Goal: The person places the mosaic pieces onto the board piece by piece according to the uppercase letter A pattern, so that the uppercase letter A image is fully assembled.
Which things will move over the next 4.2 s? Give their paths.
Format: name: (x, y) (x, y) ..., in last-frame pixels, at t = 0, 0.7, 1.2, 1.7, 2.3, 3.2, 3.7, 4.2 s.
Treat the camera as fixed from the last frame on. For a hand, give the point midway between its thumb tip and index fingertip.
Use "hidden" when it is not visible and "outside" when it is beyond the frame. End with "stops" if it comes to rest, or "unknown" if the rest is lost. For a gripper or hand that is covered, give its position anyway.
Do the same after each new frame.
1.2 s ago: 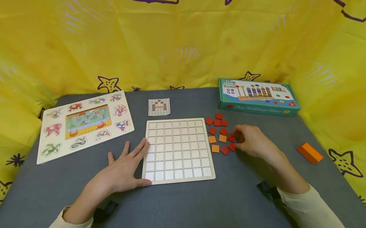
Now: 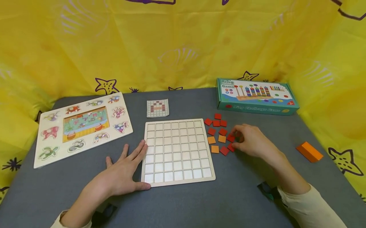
red square mosaic tile: (231, 138) (231, 138) (231, 138) (232, 136) (221, 131) (200, 127) (185, 124) (177, 124)
right hand: (230, 142) (231, 141) (231, 141) (233, 138) (221, 133) (199, 129) (183, 127) (175, 126)

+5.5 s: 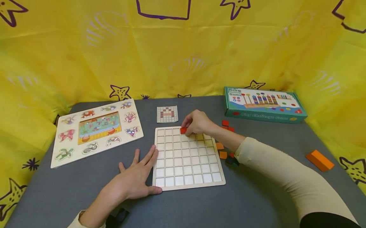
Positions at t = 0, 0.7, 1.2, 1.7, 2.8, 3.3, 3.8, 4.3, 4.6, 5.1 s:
red square mosaic tile: (231, 129) (231, 129) (231, 129) (231, 129) (231, 129) (233, 131) (232, 131) (227, 131) (222, 131) (214, 132)
right hand: (182, 132) (184, 130) (194, 127) (213, 125) (230, 132) (231, 132) (232, 132) (226, 132) (221, 132) (212, 133)

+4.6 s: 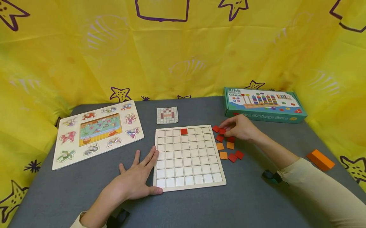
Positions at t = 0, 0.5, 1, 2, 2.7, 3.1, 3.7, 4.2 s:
red square mosaic tile: (222, 132) (214, 133) (203, 135) (194, 137) stops
right hand: (221, 132) (212, 134) (201, 137) (192, 139) (190, 140) (190, 140) (191, 138) (197, 136)

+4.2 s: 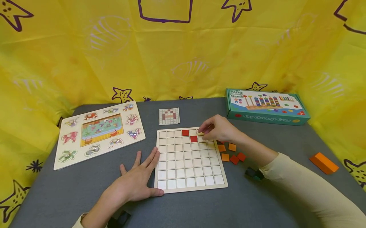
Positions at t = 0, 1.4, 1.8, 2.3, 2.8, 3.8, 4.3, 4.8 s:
red square mosaic tile: hidden (233, 140) (233, 140) (232, 141) (232, 140) (231, 138) (225, 137) (215, 137)
right hand: (199, 137) (228, 138) (232, 141) (232, 142) (232, 142) (231, 139) (224, 139) (214, 138)

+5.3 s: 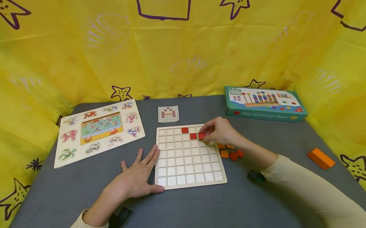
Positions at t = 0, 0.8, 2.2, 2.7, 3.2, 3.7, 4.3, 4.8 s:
red square mosaic tile: (202, 136) (187, 138) (178, 137) stops
right hand: (200, 138) (186, 139) (175, 140) (175, 140) (176, 139) (181, 136) (190, 136) (204, 134)

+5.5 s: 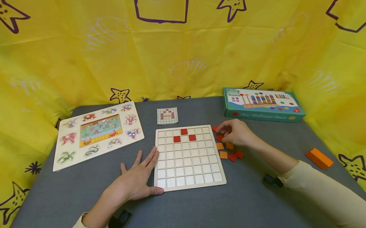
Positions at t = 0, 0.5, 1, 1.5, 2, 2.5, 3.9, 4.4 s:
red square mosaic tile: (220, 137) (220, 137) (220, 138) (221, 139) (221, 139) (221, 140) (209, 141) (204, 142)
right hand: (219, 138) (221, 139) (221, 140) (221, 140) (221, 141) (220, 141) (206, 143) (202, 144)

